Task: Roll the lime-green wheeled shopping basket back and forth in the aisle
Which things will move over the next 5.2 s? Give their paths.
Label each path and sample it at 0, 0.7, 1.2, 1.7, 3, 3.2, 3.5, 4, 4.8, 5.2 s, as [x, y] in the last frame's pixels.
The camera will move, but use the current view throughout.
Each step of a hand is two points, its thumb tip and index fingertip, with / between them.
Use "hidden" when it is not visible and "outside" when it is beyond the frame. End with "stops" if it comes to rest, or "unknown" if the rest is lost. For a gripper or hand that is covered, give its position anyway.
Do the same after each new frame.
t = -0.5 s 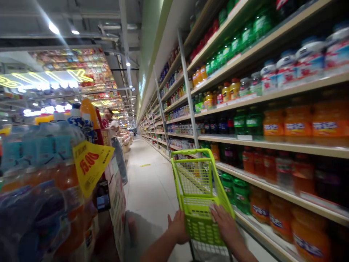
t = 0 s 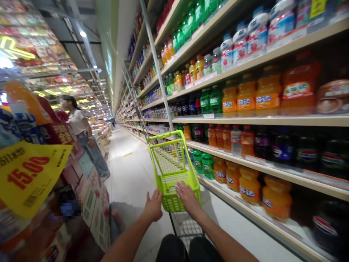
lime-green wheeled shopping basket: [173, 172] [174, 167] [173, 172] [174, 174] [173, 169] [170, 165] stops
small white wipe: [177, 185] [182, 178] [180, 181] [184, 188] [170, 183] [184, 180] [169, 183] [166, 182] [175, 182] [177, 182]
left hand: [160, 213]/[161, 192] [164, 205]/[161, 186] [158, 218]/[157, 191] [164, 213]/[163, 191] [163, 209]/[164, 187] [161, 207]/[164, 187] [161, 205]/[163, 187] [157, 203]/[159, 185] [163, 203]/[168, 188] [167, 204]/[171, 189]
right hand: [183, 193]/[176, 188] [187, 184]/[180, 180] [186, 190]/[177, 185] [189, 191]/[180, 185] [176, 192]/[168, 186] [186, 189]/[181, 183] [173, 192]/[167, 187] [170, 191]/[165, 185] [179, 192]/[174, 187] [180, 191]/[176, 185]

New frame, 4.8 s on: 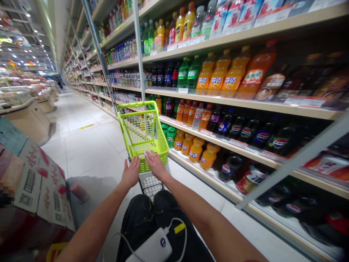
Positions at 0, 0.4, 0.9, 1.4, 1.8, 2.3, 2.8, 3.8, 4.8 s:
small white wipe: [147, 153] [149, 152] [163, 149] [137, 155] [143, 164] [151, 166] [156, 167] [164, 159] [165, 147]
left hand: [135, 172]/[140, 159] [138, 173]/[143, 159] [135, 170]/[140, 157] [124, 165]/[131, 154] [126, 164]/[132, 153] [135, 165]/[140, 153] [144, 165]/[150, 154] [150, 166]/[156, 154] [132, 169]/[137, 156]
right hand: [150, 161]/[146, 157] [152, 160]/[148, 155] [165, 156]/[161, 152] [142, 165]/[136, 162] [147, 170]/[142, 167] [153, 171]/[148, 168] [159, 171]/[154, 169] [166, 167]/[162, 163] [165, 154]/[162, 149]

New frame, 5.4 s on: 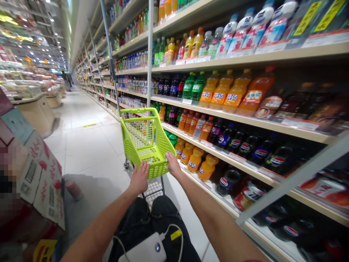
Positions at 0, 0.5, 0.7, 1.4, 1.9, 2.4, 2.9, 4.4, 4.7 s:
lime-green wheeled shopping basket: [146, 143] [149, 142] [151, 142] [150, 149] [148, 153] stops
small white wipe: [167, 155] [160, 161] [163, 164] [176, 166] [180, 163] [182, 163] [179, 156] [129, 142] [137, 144]
left hand: [146, 181]/[149, 165] [152, 167]/[152, 157] [155, 167]/[153, 157] [166, 178]/[163, 164] [148, 167]/[153, 156] [144, 164]/[147, 154] [129, 162]/[135, 149] [117, 153]/[122, 146] [123, 154]/[130, 147]
right hand: [166, 162]/[162, 155] [165, 168]/[156, 161] [167, 169]/[160, 161] [181, 169]/[174, 162] [182, 167]/[178, 161] [182, 169]/[179, 160] [177, 163]/[175, 154] [132, 153]/[127, 146] [139, 154]/[135, 147]

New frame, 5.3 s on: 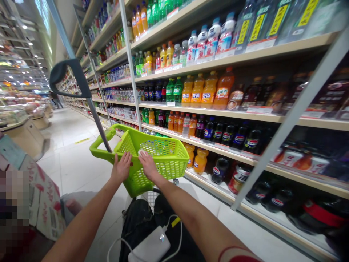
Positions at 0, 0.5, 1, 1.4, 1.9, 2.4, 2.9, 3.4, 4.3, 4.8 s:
lime-green wheeled shopping basket: [143, 159] [142, 158] [142, 158] [145, 161] [142, 164] [146, 161] [145, 160] [146, 158] [149, 156] [150, 155]
small white wipe: [141, 153] [156, 153] [168, 154] [161, 154] [90, 101] [106, 137] [118, 158] [124, 166] [138, 163] [144, 155]
left hand: [128, 165]/[133, 155] [133, 167]/[138, 157] [131, 162]/[133, 153] [117, 163]/[118, 149] [107, 165]/[107, 151] [108, 165]/[108, 150] [107, 166]/[107, 150] [110, 167]/[110, 152] [129, 168]/[134, 157] [135, 168]/[140, 157]
right hand: [144, 163]/[138, 157] [159, 163]/[153, 157] [171, 164]/[165, 156] [164, 161]/[157, 152] [102, 116]/[88, 111] [115, 148]/[107, 144] [124, 168]/[117, 165] [129, 174]/[123, 171] [141, 171]/[137, 167] [148, 165]/[143, 160]

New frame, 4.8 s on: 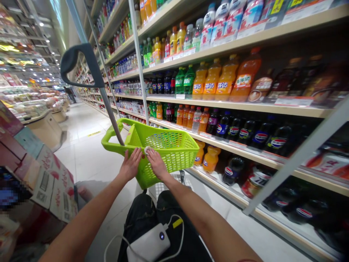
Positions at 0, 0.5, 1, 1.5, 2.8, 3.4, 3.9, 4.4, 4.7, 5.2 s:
small white wipe: [147, 150] [156, 151] [165, 160] [171, 162] [196, 149] [194, 154] [182, 161] [174, 155] [171, 153] [165, 162]
left hand: [137, 164]/[143, 152] [148, 165]/[154, 154] [155, 168]/[162, 158] [163, 167]/[170, 158] [184, 163]/[190, 156] [176, 163]/[183, 156] [172, 165]/[179, 158] [162, 164]/[169, 156] [157, 165]/[164, 157] [150, 167]/[157, 159]
right hand: [151, 161]/[146, 155] [160, 162]/[154, 157] [168, 166]/[163, 162] [173, 167]/[168, 163] [199, 160]/[194, 152] [197, 164]/[191, 156] [185, 169]/[179, 163] [177, 166]/[171, 160] [175, 163]/[169, 156] [168, 170]/[162, 165]

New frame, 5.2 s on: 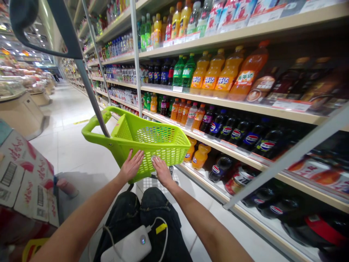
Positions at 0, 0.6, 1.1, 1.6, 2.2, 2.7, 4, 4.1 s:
small white wipe: [154, 159] [146, 159] [135, 151] [111, 142] [116, 144] [132, 149] [163, 149] [168, 144]
left hand: [137, 164]/[145, 155] [130, 164]/[137, 155] [118, 164]/[127, 154] [101, 167]/[110, 154] [100, 168]/[108, 153] [116, 165]/[125, 154] [149, 159]/[156, 149] [153, 156]/[159, 147]
right hand: [157, 167]/[151, 161] [149, 167]/[143, 163] [140, 162]/[133, 157] [117, 155]/[108, 148] [122, 157]/[115, 151] [138, 160]/[131, 154] [166, 159]/[161, 152] [170, 154]/[166, 146]

